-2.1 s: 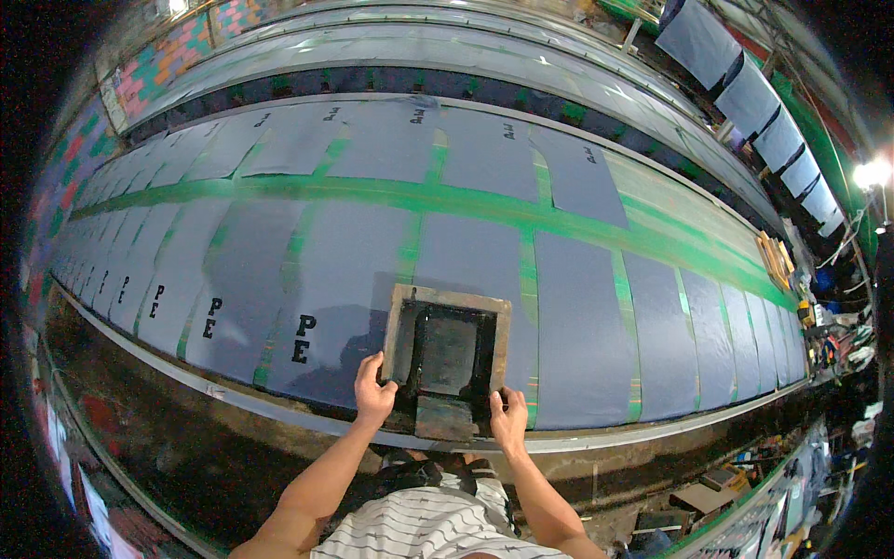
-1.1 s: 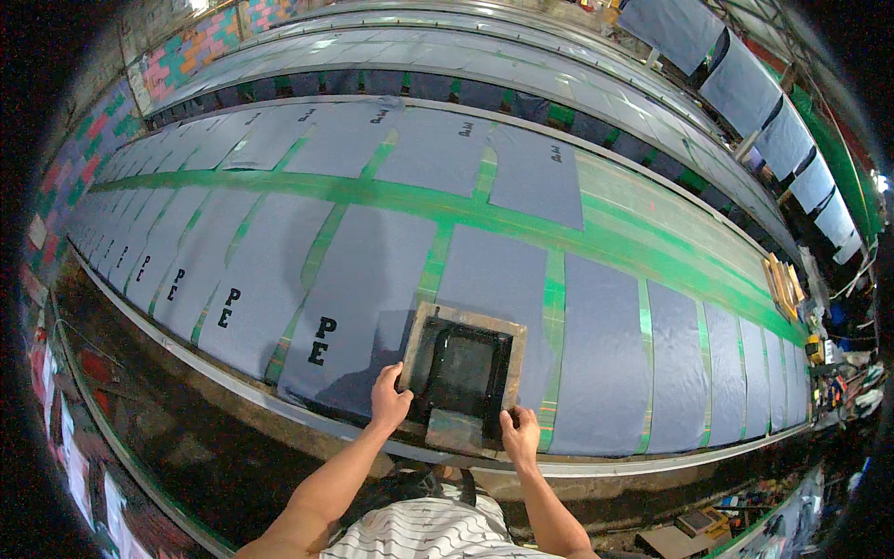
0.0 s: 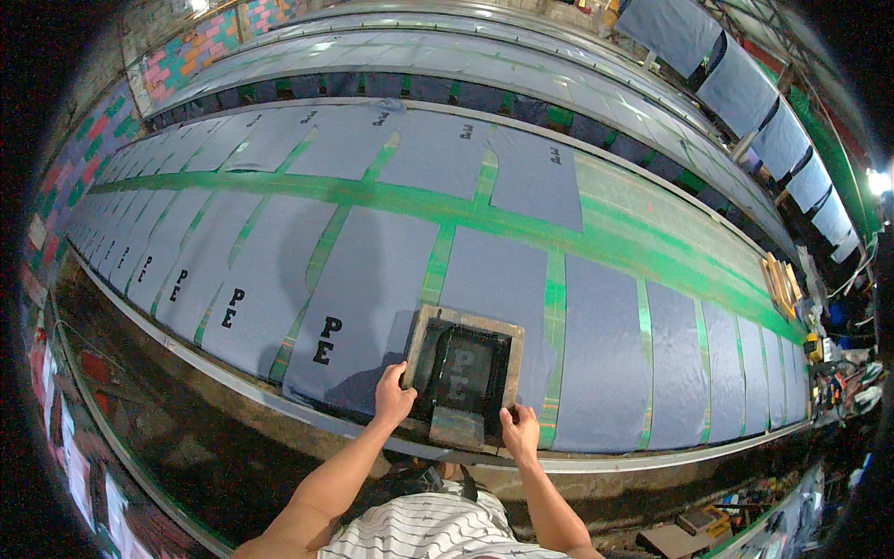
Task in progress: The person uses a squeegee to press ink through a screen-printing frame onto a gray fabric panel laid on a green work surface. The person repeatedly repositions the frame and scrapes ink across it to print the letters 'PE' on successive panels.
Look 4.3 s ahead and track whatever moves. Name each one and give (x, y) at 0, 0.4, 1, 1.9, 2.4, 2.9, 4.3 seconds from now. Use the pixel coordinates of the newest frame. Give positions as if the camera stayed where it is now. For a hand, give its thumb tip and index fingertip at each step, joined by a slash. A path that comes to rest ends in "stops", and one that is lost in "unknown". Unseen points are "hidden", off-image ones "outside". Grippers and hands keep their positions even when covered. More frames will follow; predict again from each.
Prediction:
small ink-stained squeegee: (458, 426) (456, 427) (463, 425) (476, 347) (476, 334) (469, 390) (460, 426)
right hand: (503, 410)/(515, 405) (457, 449)/(460, 427) (471, 444)/(467, 423) (481, 360)/(478, 346) (483, 343)/(482, 335) (472, 405)/(469, 391) (516, 402)/(518, 398)

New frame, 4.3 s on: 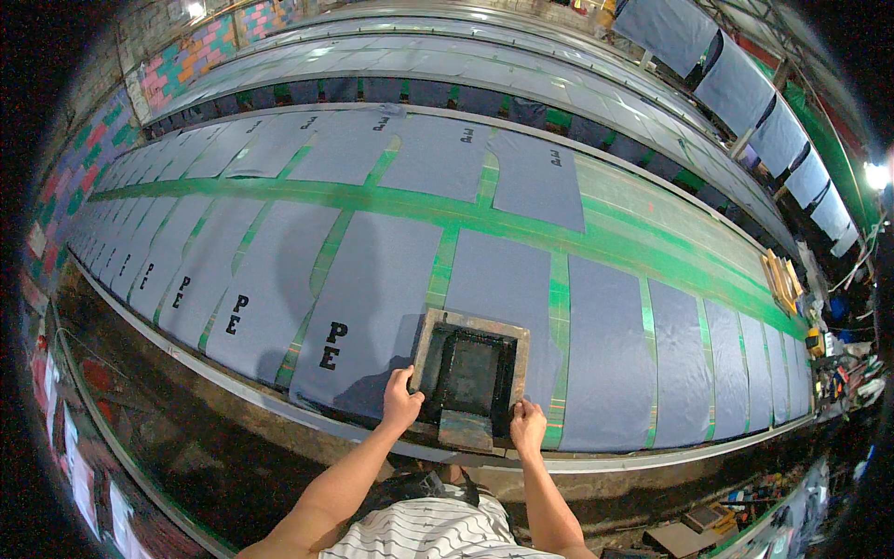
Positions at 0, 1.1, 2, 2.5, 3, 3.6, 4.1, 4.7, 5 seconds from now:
wooden screen-printing frame: (469, 380) (469, 377) (474, 376) (480, 381) (482, 385) (486, 392) stops
small ink-stained squeegee: (465, 429) (464, 433) (468, 431) (477, 433) (478, 434) (480, 439) (483, 440) (481, 439) (486, 430)
left hand: (417, 394)/(411, 368) (414, 395)/(407, 367) (418, 392)/(412, 365) (430, 396)/(424, 370) (435, 398)/(430, 373) (438, 404)/(433, 380) stops
right hand: (519, 404)/(521, 400) (522, 411)/(524, 402) (528, 409)/(528, 400) (528, 411)/(529, 403) (529, 413)/(530, 406) (530, 420)/(532, 413) (531, 422)/(533, 414) (482, 457)/(483, 434) (494, 442)/(489, 425)

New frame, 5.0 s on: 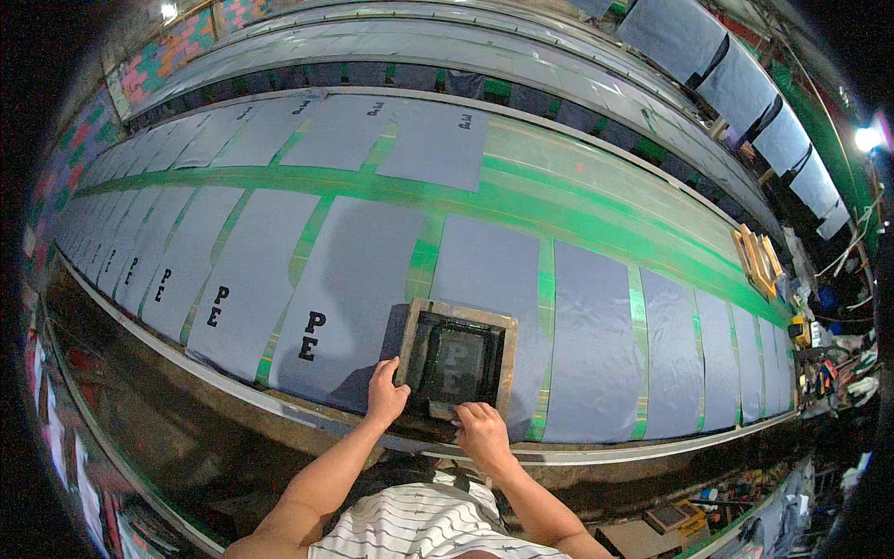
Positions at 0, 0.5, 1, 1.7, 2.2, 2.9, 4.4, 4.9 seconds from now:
wooden screen-printing frame: (454, 369) (458, 364) (464, 357) (469, 354) (476, 350) (488, 340) (515, 326) (620, 323)
small ink-stained squeegee: (454, 412) (462, 370) (473, 329) (477, 357) (473, 403) (483, 397) (511, 389) (619, 383)
left hand: (403, 386)/(395, 357) (405, 382)/(397, 352) (408, 371)/(401, 343) (414, 368)/(405, 338) (419, 364)/(411, 332) (425, 354)/(417, 321) (447, 345)/(438, 309) (566, 344)/(560, 310)
right hand: (465, 430)/(459, 410) (469, 389)/(465, 369) (480, 341)/(478, 329) (484, 374)/(481, 360) (476, 429)/(480, 403) (544, 375)/(543, 374) (572, 371)/(573, 361) (661, 362)/(660, 353)

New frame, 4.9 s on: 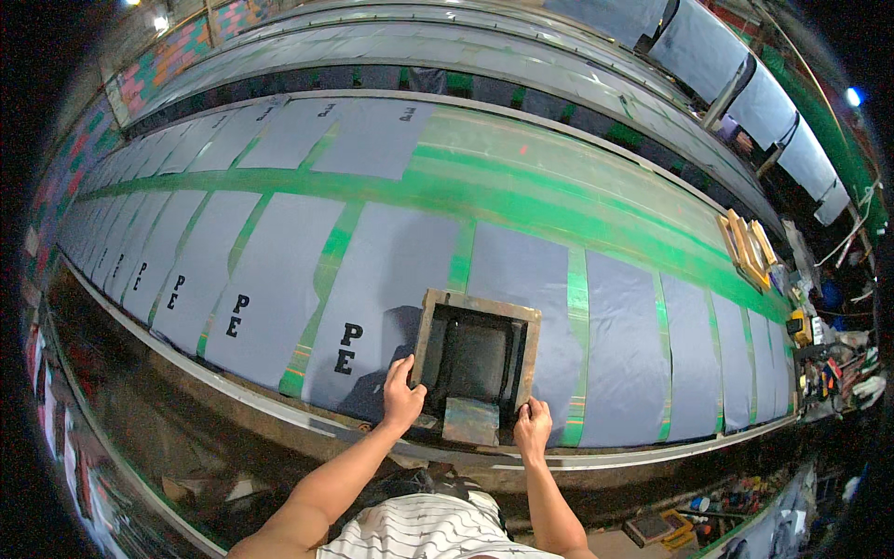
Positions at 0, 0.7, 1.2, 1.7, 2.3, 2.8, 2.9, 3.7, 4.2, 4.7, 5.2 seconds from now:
wooden screen-printing frame: (472, 368) (492, 375) stops
small ink-stained squeegee: (471, 422) (490, 426) (493, 427) (493, 427) (498, 411) (496, 416) (499, 401) (508, 342) (505, 330) (500, 377) (491, 424)
left hand: (416, 385)/(408, 355) (438, 391)/(429, 364) stops
right hand: (526, 404)/(527, 396) (541, 412)/(541, 404) (543, 410)/(544, 403) (528, 416)/(538, 399) (513, 424)/(509, 409) (509, 433)/(504, 415) (509, 422)/(504, 401) (517, 359)/(513, 342) (512, 342)/(512, 333) (509, 392)/(507, 382) (499, 448)/(495, 425)

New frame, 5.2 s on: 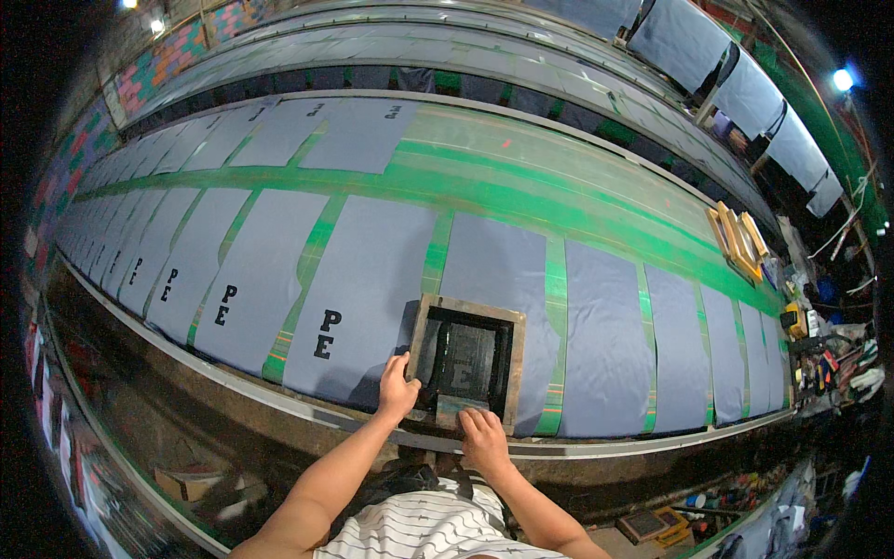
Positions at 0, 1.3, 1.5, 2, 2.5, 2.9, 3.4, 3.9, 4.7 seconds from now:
wooden screen-printing frame: (465, 366) (467, 364) (469, 363) (472, 356) (524, 341) (586, 360) (587, 368) (584, 378) (577, 379)
small ink-stained squeegee: (462, 414) (461, 416) (462, 418) (466, 409) (517, 397) (580, 408) (581, 416) (578, 424) (572, 424)
left hand: (413, 380)/(405, 352) (413, 382)/(403, 351) (412, 382)/(404, 352) (413, 371)/(404, 340) (467, 359)/(459, 328) (538, 379)/(531, 351) (544, 388)/(538, 362) (540, 398)/(536, 373) (535, 396)/(528, 373)
right hand: (469, 438)/(463, 414) (518, 401)/(521, 392) (519, 403)/(522, 392) (525, 396)/(531, 382) (573, 382)/(579, 368) (623, 388)/(627, 374) (621, 398)/(625, 386) (616, 407)/(620, 396) (611, 407)/(615, 396)

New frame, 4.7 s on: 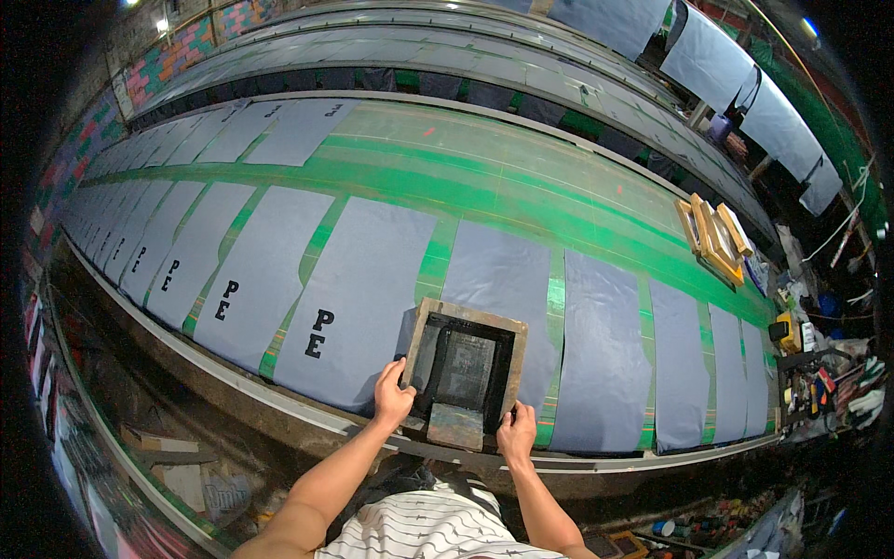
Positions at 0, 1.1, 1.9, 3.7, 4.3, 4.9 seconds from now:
small ink-stained squeegee: (455, 426) (458, 413) (458, 387) (452, 427) stops
right hand: (508, 414)/(516, 402) (462, 427)/(461, 413) (468, 408)/(462, 388) (455, 451)/(455, 428) (500, 406)/(510, 406) (504, 416)/(517, 409)

